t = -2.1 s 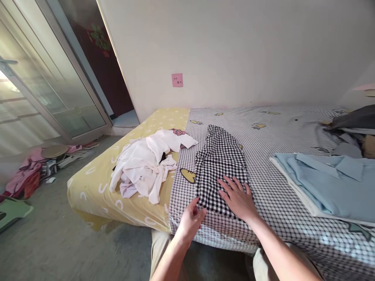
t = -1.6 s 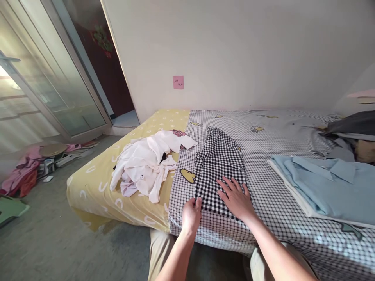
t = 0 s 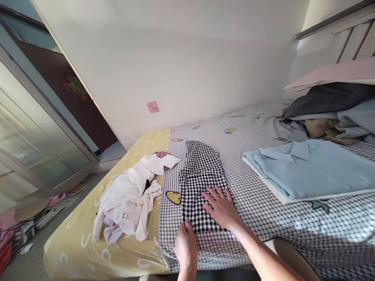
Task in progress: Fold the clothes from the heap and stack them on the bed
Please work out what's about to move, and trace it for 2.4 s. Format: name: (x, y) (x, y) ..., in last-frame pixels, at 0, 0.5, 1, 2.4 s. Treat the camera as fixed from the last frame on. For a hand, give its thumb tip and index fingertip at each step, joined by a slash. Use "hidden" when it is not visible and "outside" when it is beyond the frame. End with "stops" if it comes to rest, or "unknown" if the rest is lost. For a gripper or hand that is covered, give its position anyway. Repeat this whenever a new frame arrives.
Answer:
right hand: (203, 203)/(201, 193) (202, 202)/(201, 192) (217, 227)/(206, 211) (202, 195)/(200, 185)

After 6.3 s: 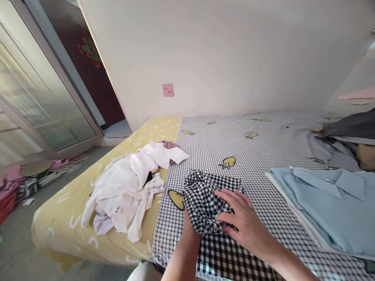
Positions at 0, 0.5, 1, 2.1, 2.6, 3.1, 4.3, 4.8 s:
black-and-white checkered pants: (216, 215) (216, 219) (217, 214) (224, 191) stops
right hand: (224, 222)/(217, 219) (223, 210)/(220, 207) (210, 199)/(206, 197) (234, 180)/(229, 179) (244, 180)/(238, 175) (228, 199)/(226, 188) (229, 197)/(224, 186) (231, 196)/(228, 184)

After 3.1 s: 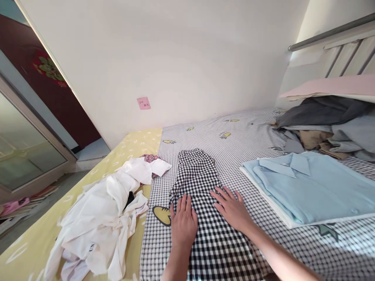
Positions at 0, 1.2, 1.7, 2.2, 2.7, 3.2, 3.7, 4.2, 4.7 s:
black-and-white checkered pants: (205, 209) (205, 209) (205, 209) (205, 209) (205, 209) (204, 222) (200, 213) (204, 219) (206, 219)
left hand: (191, 209)/(191, 196) (184, 184)/(181, 177) (162, 210)/(159, 201) (163, 219)/(159, 207) stops
right hand: (213, 203)/(210, 192) (213, 201)/(208, 190) (215, 199)/(211, 187) (238, 222)/(231, 207) (237, 265)/(210, 245) outside (225, 265)/(210, 243) (207, 222)/(201, 213) (208, 222)/(204, 213)

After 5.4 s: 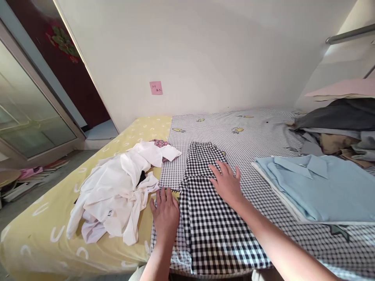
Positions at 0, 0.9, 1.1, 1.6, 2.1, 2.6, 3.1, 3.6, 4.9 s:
black-and-white checkered pants: (214, 203) (214, 203) (214, 203) (214, 203) (214, 203) (214, 203) (214, 203) (212, 182) (217, 219)
right hand: (210, 177)/(207, 167) (247, 199)/(240, 188) (256, 207)/(248, 194) (236, 246)/(226, 224) (214, 246)/(205, 225) (193, 188)/(188, 178) (221, 146)/(223, 143) (208, 142)/(211, 141) (231, 223)/(222, 210)

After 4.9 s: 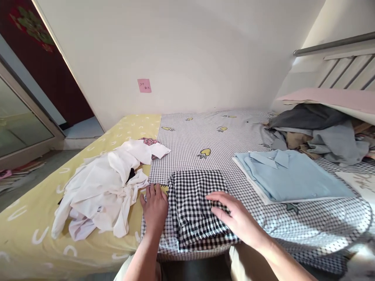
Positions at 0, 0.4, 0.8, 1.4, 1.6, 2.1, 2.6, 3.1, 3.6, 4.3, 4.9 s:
left hand: (161, 194)/(157, 184) (162, 193)/(159, 184) (162, 194)/(158, 185) (160, 194)/(157, 185) (160, 194)/(157, 185) (160, 194)/(157, 184) (160, 194)/(157, 185) (158, 191)/(155, 184) (205, 186)/(212, 177) (206, 191)/(210, 183) (208, 191)/(209, 181)
right hand: (212, 209)/(205, 199) (215, 228)/(199, 216) (220, 230)/(200, 213) (200, 175)/(191, 175) (209, 200)/(194, 194) (189, 186)/(187, 176) (199, 190)/(193, 181) (229, 185)/(223, 179) (229, 184)/(222, 181) (225, 187)/(216, 173) (225, 188)/(218, 176)

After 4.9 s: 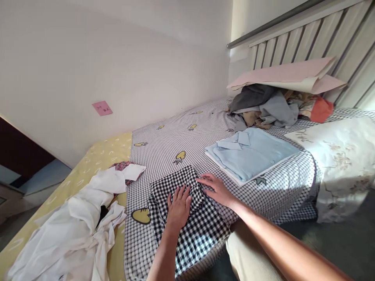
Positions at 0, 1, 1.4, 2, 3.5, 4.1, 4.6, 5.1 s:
left hand: (190, 197)/(190, 187) (189, 195)/(189, 187) (187, 194)/(188, 187) (189, 220)/(188, 203) (180, 218)/(176, 204) (179, 254)/(174, 233) (178, 273)/(180, 272) (199, 249)/(202, 252)
right hand: (205, 188)/(195, 179) (208, 200)/(190, 188) (197, 200)/(192, 201) (199, 206)/(193, 203) (180, 193)/(177, 184) (185, 191)/(181, 189) (197, 213)/(189, 200) (218, 213)/(221, 214)

